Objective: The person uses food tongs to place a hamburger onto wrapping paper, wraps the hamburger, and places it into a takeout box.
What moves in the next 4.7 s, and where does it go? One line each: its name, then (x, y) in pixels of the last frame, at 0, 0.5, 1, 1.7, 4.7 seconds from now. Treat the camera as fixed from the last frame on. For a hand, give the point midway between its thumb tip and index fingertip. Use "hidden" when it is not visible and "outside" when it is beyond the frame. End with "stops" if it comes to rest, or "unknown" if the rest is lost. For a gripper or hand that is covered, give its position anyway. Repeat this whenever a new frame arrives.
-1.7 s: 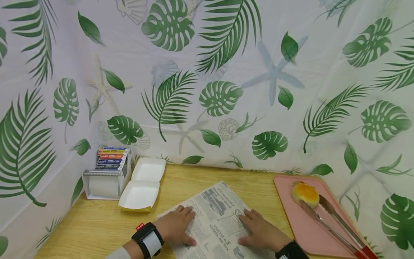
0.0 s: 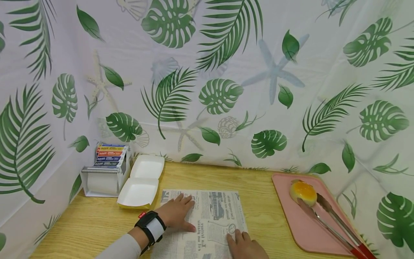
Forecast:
metal tongs with red handles: (336, 227) (336, 227) (336, 227) (336, 227) (320, 221)

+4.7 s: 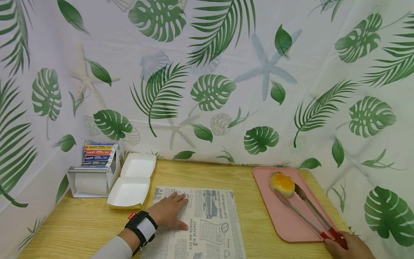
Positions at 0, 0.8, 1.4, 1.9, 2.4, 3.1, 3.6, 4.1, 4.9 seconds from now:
hamburger: (283, 185) (280, 182) (264, 178) (228, 201) (197, 222) (198, 224) stops
metal tongs with red handles: (311, 215) (309, 214) (297, 215) (266, 230) (235, 245) hidden hidden (315, 216) (314, 217)
right hand: (326, 230) (322, 229) (314, 229) unknown

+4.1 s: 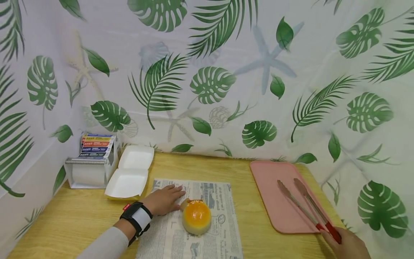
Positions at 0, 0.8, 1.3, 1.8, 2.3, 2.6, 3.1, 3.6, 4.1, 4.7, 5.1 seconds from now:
newsprint-patterned wrapping paper: (182, 225) (182, 225) (182, 225) (180, 224) (190, 227) (196, 225) (200, 222) (200, 222) (200, 221) stops
hamburger: (197, 217) (197, 217) (197, 217) (199, 216) (204, 213) (207, 209) (208, 205) (215, 207) stops

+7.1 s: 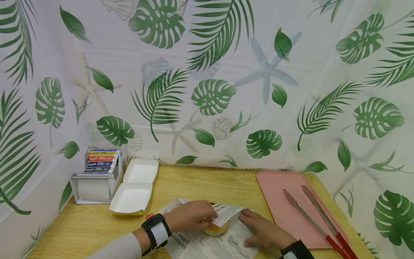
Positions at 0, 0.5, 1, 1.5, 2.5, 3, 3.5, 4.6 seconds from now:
newsprint-patterned wrapping paper: (207, 239) (208, 236) (208, 238) (208, 238) (212, 241) (210, 240) (210, 239) (207, 219)
left hand: (220, 214) (219, 220) (222, 219) (222, 219) (222, 219) (220, 218) (219, 218) (207, 212)

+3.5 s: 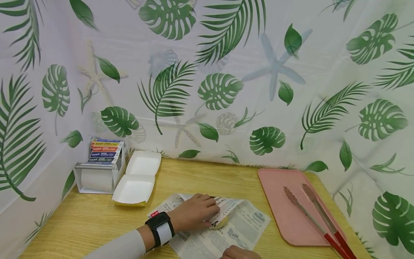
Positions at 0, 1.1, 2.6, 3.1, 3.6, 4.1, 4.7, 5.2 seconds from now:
newsprint-patterned wrapping paper: (213, 232) (210, 213) (215, 214) stops
left hand: (221, 213) (210, 206) (219, 202) (220, 203) (221, 204) (223, 204) (218, 207) (218, 207)
right hand: (221, 258) (224, 189) (221, 191) (221, 191) (224, 191) (229, 194) (227, 203) (228, 207)

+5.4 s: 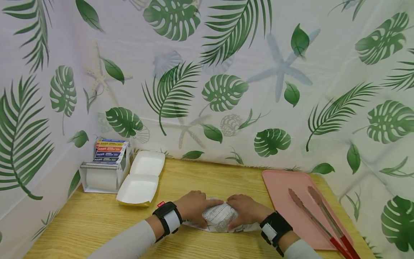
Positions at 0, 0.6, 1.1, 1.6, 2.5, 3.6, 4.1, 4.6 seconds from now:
right hand: (231, 208) (231, 210) (232, 211) (240, 201) (254, 191) (238, 183) (249, 204) (234, 196)

